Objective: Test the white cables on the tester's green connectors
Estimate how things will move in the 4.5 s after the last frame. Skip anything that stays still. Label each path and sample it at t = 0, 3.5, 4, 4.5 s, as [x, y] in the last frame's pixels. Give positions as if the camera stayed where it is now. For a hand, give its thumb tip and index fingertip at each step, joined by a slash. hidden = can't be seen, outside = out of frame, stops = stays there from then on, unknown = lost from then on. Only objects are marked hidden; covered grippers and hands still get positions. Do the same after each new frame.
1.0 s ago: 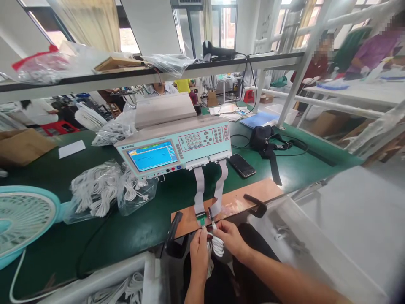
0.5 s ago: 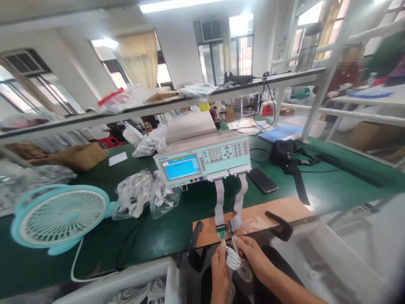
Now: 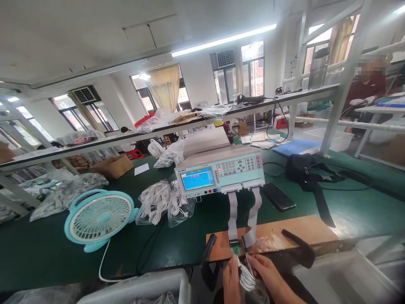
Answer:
coiled white cable: hidden [176, 240] [177, 240] [185, 262]
left hand: [236, 257]/[240, 263] [165, 216]/[169, 221] [166, 217]/[171, 220] [173, 229]/[175, 234]
right hand: [248, 254]/[252, 269] [166, 204]/[167, 200] unknown

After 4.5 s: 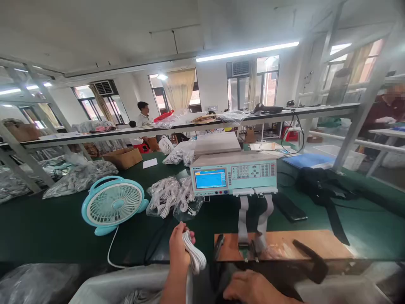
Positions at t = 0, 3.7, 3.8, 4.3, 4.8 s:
coiled white cable: [196, 256] outside [273, 296] [263, 284] [261, 278]
left hand: [186, 222]/[187, 227] [262, 285]/[264, 294] [262, 282]/[265, 292] [256, 271]/[258, 278] [248, 266]/[253, 276]
right hand: [236, 302]/[231, 303] [271, 284]/[275, 292] [268, 275]/[272, 285] [260, 263]/[260, 272] [258, 259]/[259, 269]

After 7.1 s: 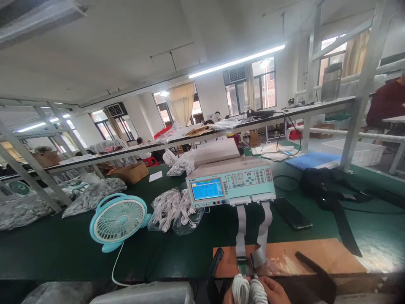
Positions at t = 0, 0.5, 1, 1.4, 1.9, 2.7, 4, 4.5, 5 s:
coiled white cable: [258, 293] outside outside outside outside outside outside outside outside

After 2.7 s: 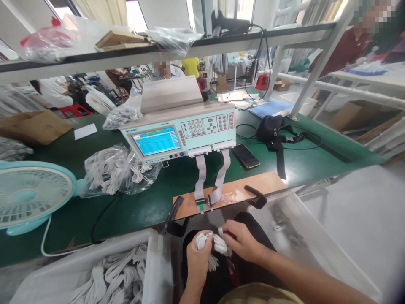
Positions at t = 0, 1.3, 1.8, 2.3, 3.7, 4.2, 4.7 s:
coiled white cable: [221, 245] [214, 227] [214, 226] [214, 224] [260, 224] [275, 223] [275, 223]
coiled white cable: [205, 251] [200, 238] hidden hidden [213, 256] hidden hidden
left hand: [212, 234]/[211, 233] [204, 216]/[202, 221] unknown
right hand: [223, 232]/[220, 237] [210, 214]/[214, 220] [210, 213]/[215, 219] [210, 211]/[211, 218] [255, 224]/[256, 226] unknown

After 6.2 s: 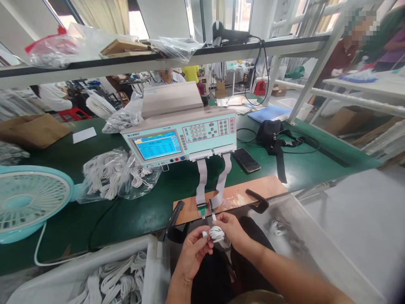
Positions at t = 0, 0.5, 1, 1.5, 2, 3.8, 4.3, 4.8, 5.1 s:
coiled white cable: [218, 236] [217, 235] [216, 236] [216, 236] [216, 236] [216, 236] [213, 238] [212, 234] [210, 230]
left hand: [207, 237]/[209, 228] [205, 222]/[207, 233] [206, 222]/[211, 222] [205, 221]/[210, 223] [205, 221]/[210, 221] outside unknown

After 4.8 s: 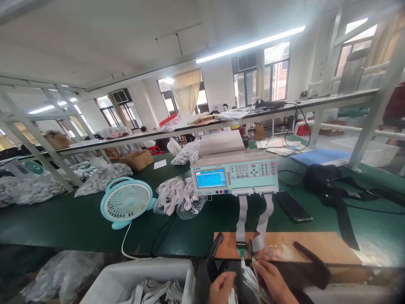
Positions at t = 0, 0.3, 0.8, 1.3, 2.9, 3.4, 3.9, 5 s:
coiled white cable: [252, 281] [249, 275] [253, 291] outside hidden hidden [257, 285] [258, 282]
coiled white cable: hidden hidden hidden outside hidden hidden hidden [242, 301]
right hand: [253, 260]/[257, 274] [254, 261]/[256, 274] [252, 268]/[258, 281] outside unknown

